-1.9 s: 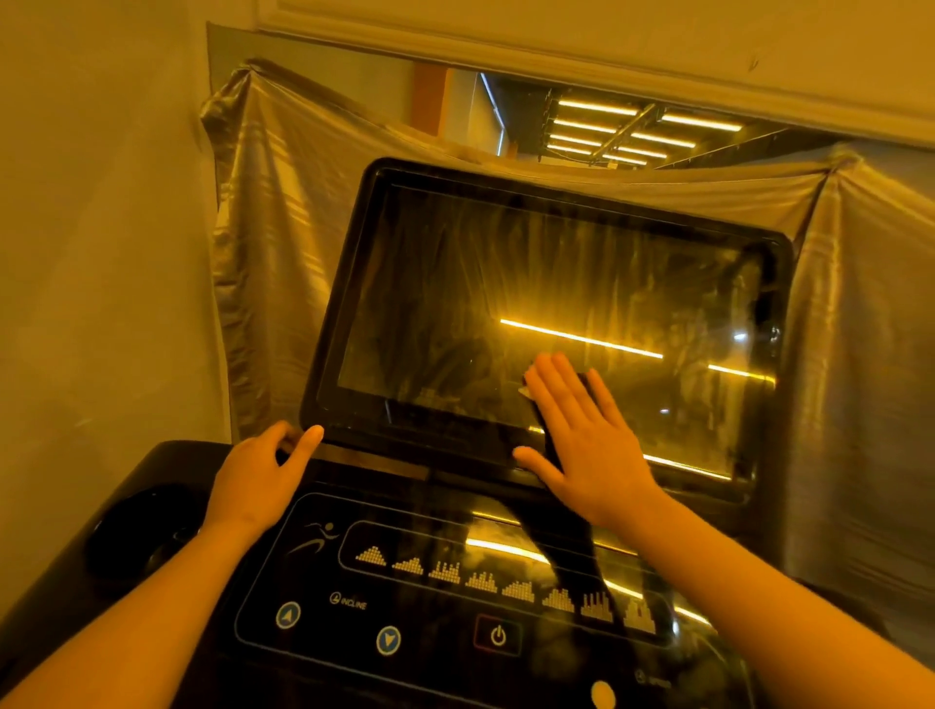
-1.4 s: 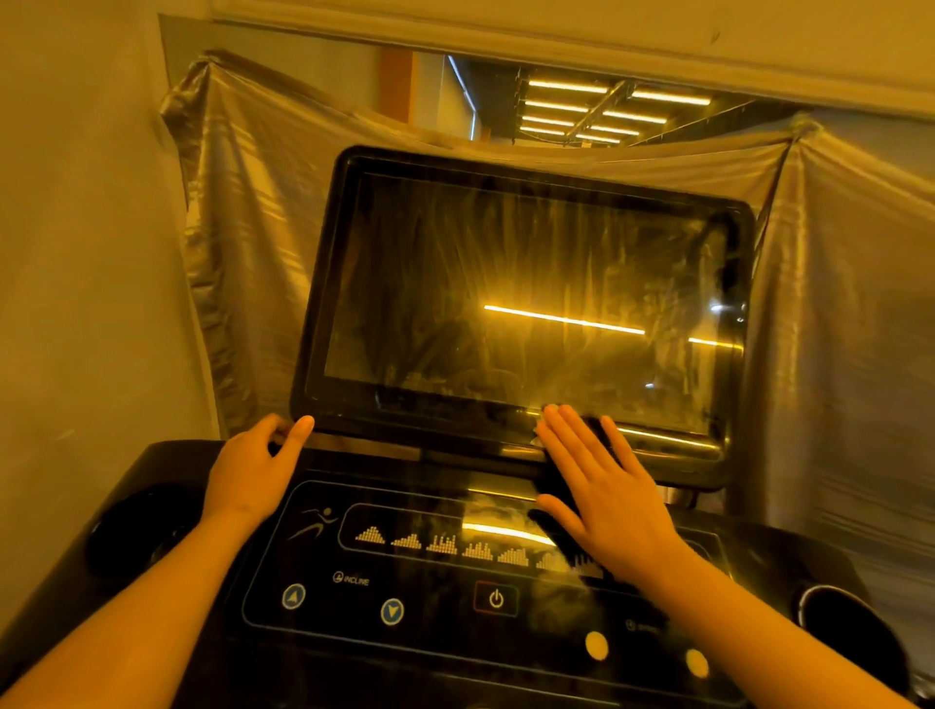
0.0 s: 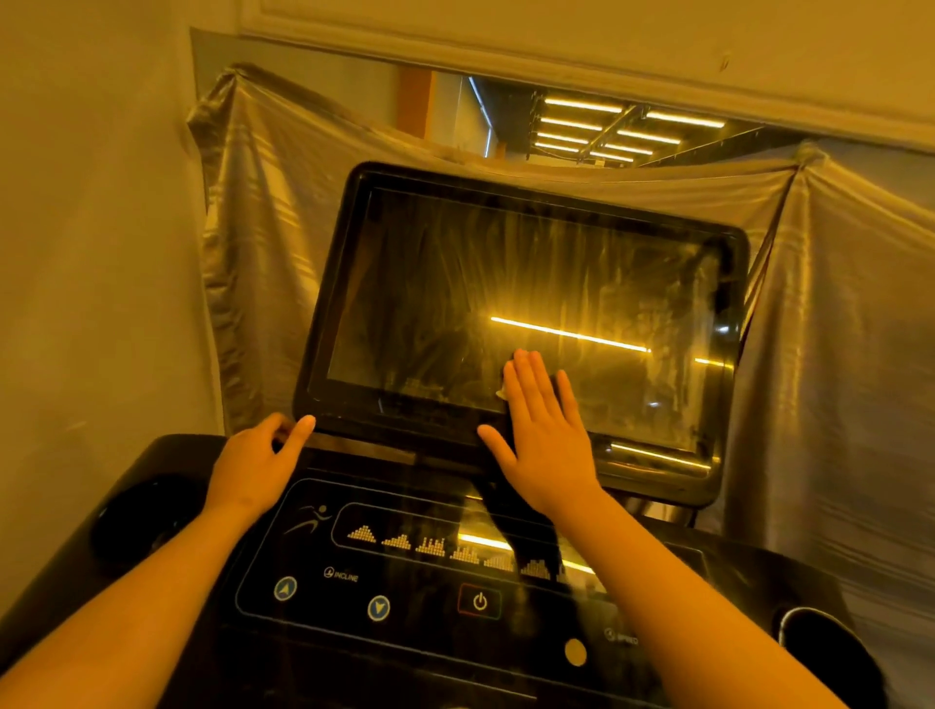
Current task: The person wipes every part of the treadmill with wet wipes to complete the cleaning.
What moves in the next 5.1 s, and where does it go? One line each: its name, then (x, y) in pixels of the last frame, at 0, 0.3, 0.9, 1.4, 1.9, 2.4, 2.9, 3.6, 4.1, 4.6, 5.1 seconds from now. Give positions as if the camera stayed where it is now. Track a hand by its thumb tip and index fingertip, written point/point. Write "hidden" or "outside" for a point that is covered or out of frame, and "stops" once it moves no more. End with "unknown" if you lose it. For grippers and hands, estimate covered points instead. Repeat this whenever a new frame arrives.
white wet wipe: (503, 392) (529, 401) (530, 403) (563, 362) (590, 335) (583, 306) (594, 271) (541, 227) (633, 230) (650, 241) (615, 274)
left hand: (310, 416)/(301, 438) (308, 415)/(296, 448) (462, 362)/(442, 302) (480, 364)/(460, 310) stops
right hand: (482, 420)/(513, 363) (513, 430)/(538, 371) (517, 435)/(544, 390) (549, 392)/(573, 344) (571, 359)/(600, 313) (564, 325)/(597, 281) (570, 294)/(612, 243) (517, 248)/(554, 193) (601, 242)/(651, 204) (621, 254)/(667, 217) (585, 295)/(631, 249)

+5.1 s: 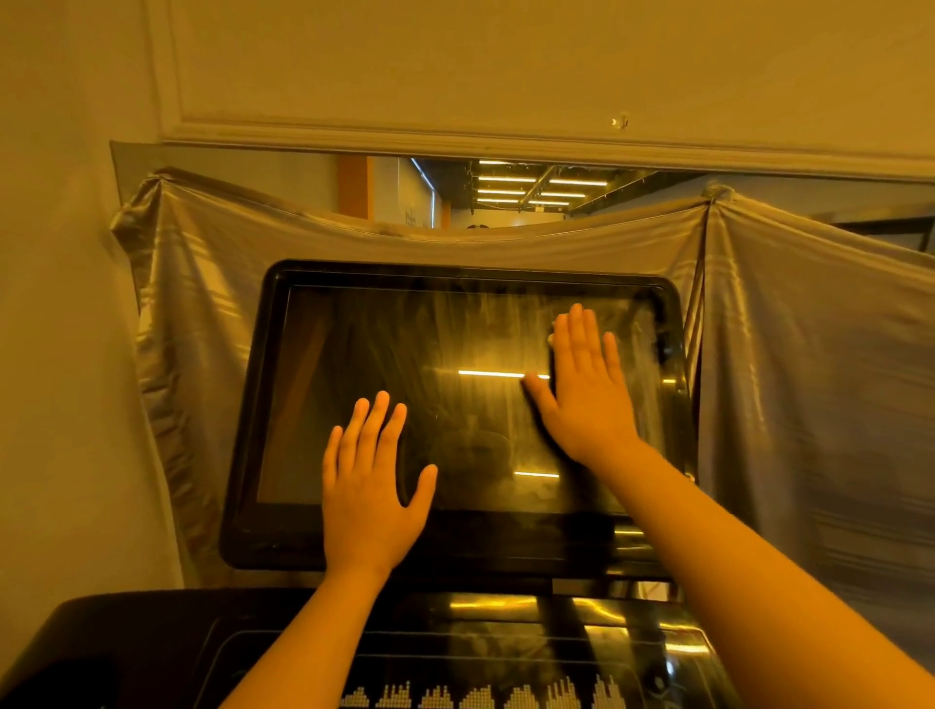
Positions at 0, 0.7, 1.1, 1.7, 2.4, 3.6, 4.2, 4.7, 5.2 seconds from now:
white wet wipe: (552, 339) (584, 367) (567, 413) (583, 465) (520, 532) hidden (705, 495) (691, 462) (636, 386)
right hand: (526, 366)/(564, 312) (563, 397)/(596, 337) (543, 453)/(576, 386) (541, 494)/(594, 438) (497, 575)/(534, 502) (550, 568)/(591, 494) (613, 485)/(664, 443) (580, 456)/(627, 401) (543, 413)/(587, 355)

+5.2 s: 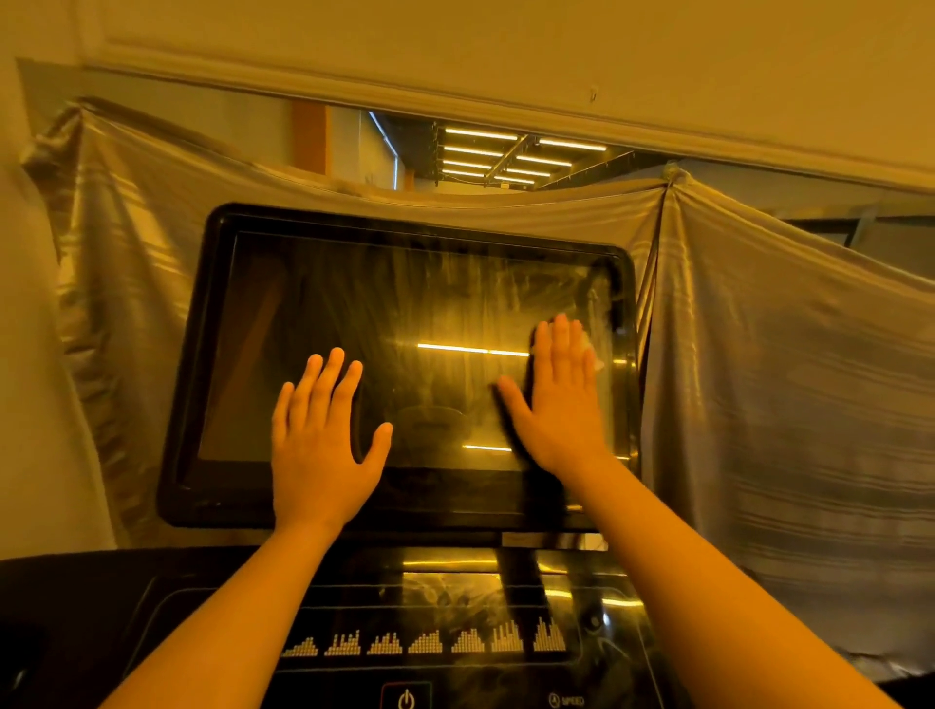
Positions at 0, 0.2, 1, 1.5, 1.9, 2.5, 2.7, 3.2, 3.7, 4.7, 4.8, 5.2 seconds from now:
white wet wipe: (590, 351) (567, 343) (541, 288) (554, 257) (587, 256) (595, 385) (600, 438) (611, 493) hidden hidden hidden (578, 239)
right hand: (500, 374)/(545, 320) (490, 375)/(511, 314) (462, 325)/(484, 265) (481, 287)/(499, 231) (562, 277)/(596, 232) (559, 416)/(608, 358) (565, 471)/(615, 412) (574, 517)/(631, 467) (599, 474)/(651, 447) (577, 306)/(642, 265) (575, 285)/(642, 244) (544, 247)/(574, 239)

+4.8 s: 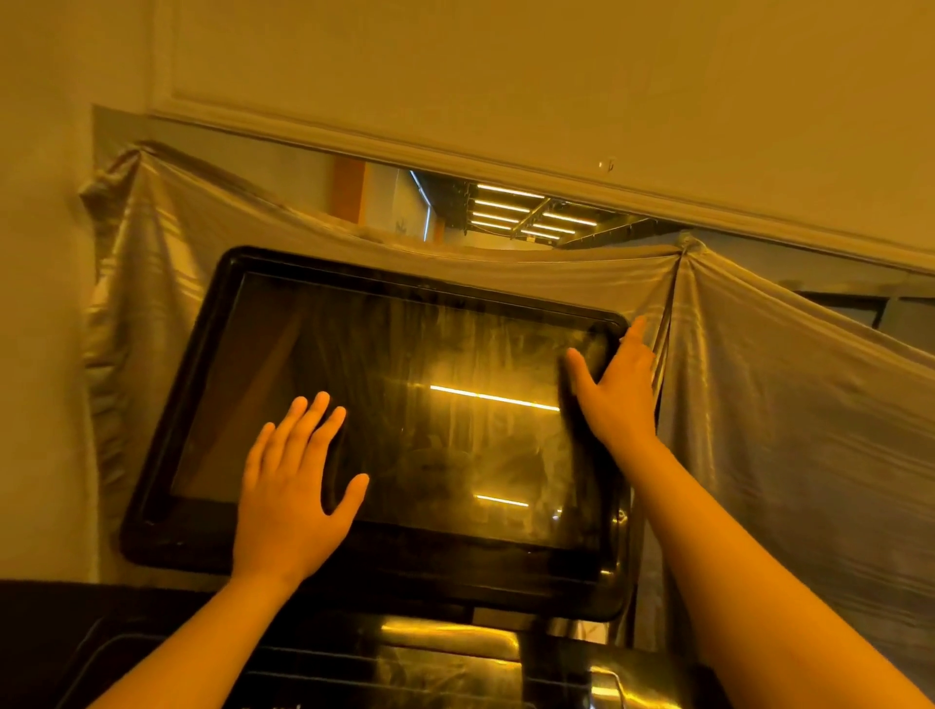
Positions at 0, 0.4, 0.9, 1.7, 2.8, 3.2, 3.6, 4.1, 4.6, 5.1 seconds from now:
white wet wipe: hidden (576, 303) (576, 302) (508, 291) (513, 293) (514, 294) (500, 296) (428, 283) (328, 263) (230, 258)
left hand: (365, 472)/(340, 410) (367, 471)/(342, 408) (365, 470)/(342, 407) (365, 469)/(341, 408) (511, 273)/(524, 273) (507, 279)/(518, 280) (505, 287)/(499, 296) (454, 300)/(439, 274) (357, 274)/(331, 258) (265, 254)/(240, 268)
right hand: (569, 349)/(641, 313) (541, 309)/(574, 302) (549, 321)/(583, 297) (466, 309)/(512, 297) (491, 308)/(512, 284) (497, 305)/(522, 298) (493, 308)/(506, 302) (489, 306)/(508, 296) stops

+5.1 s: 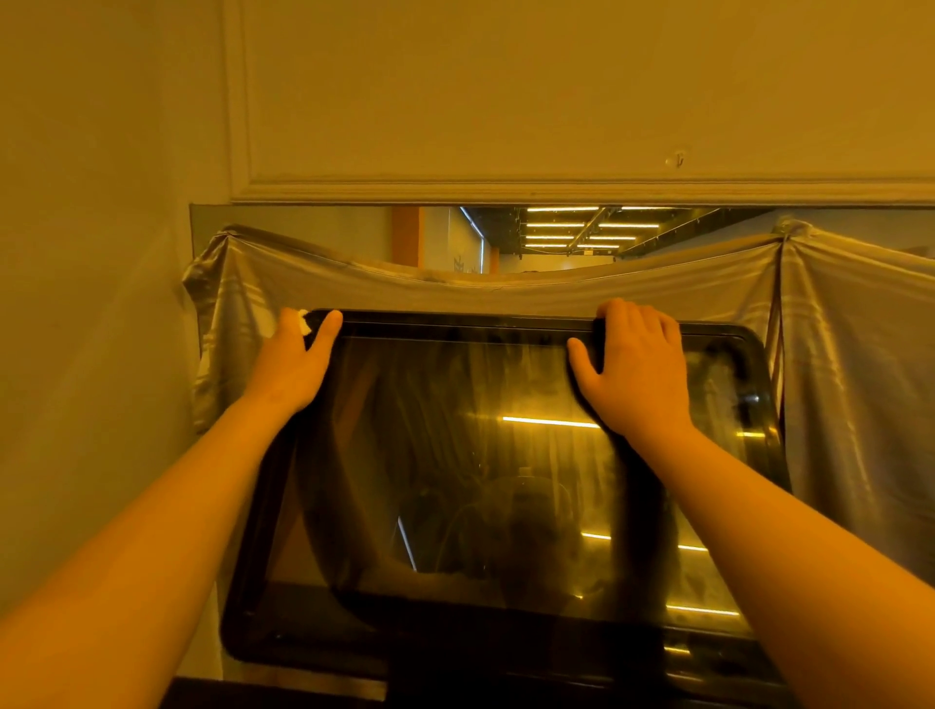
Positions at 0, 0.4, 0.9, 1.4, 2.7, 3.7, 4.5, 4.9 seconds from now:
white wet wipe: (304, 323) (284, 397) (288, 385) (250, 522) (246, 668) (234, 662) (380, 678) (453, 682)
left hand: (336, 314)/(314, 331) (330, 389)/(290, 386) (343, 383)/(290, 374) (319, 530)/(263, 512) (216, 667)/(253, 676) (230, 658)/(227, 665) (368, 676)/(358, 703) (444, 703)/(445, 704)
right hand: (571, 336)/(598, 328) (573, 335)/(599, 327) (573, 333)/(601, 325) (573, 333)/(602, 324) (554, 400)/(579, 351) (230, 670)/(225, 678) (370, 700)/(402, 682) outside/(505, 683)

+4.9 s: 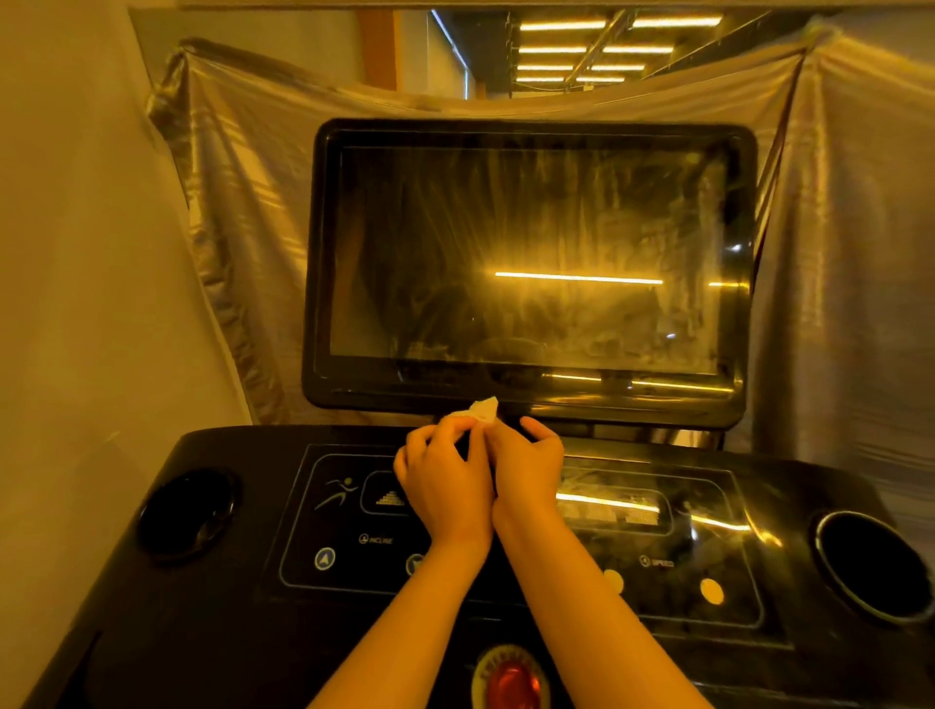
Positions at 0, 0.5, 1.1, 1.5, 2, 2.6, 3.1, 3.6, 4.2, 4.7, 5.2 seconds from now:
white wet wipe: (482, 411) (551, 412) (694, 423) (731, 426) (745, 390) (734, 408) (722, 403) (702, 405) (652, 410) (554, 407) (438, 401)
left hand: (477, 421)/(477, 423) (543, 427)/(545, 420) (686, 434)/(690, 430) (714, 452)/(726, 436) (543, 450)/(556, 443) (521, 452)/(533, 449) (445, 450)/(445, 429) (438, 453)/(403, 421) (400, 459)/(390, 437) (337, 443)/(318, 431) (314, 436)/(298, 427)
right hand: (482, 428)/(518, 413) (549, 426)/(574, 419) (696, 436)/(731, 424) (716, 431)/(721, 421) (748, 392)/(756, 369) (729, 406)/(736, 403) (727, 420)/(735, 391) (706, 419)/(703, 389) (651, 419)/(655, 403) (555, 408)/(560, 401) (440, 423)/(444, 403)

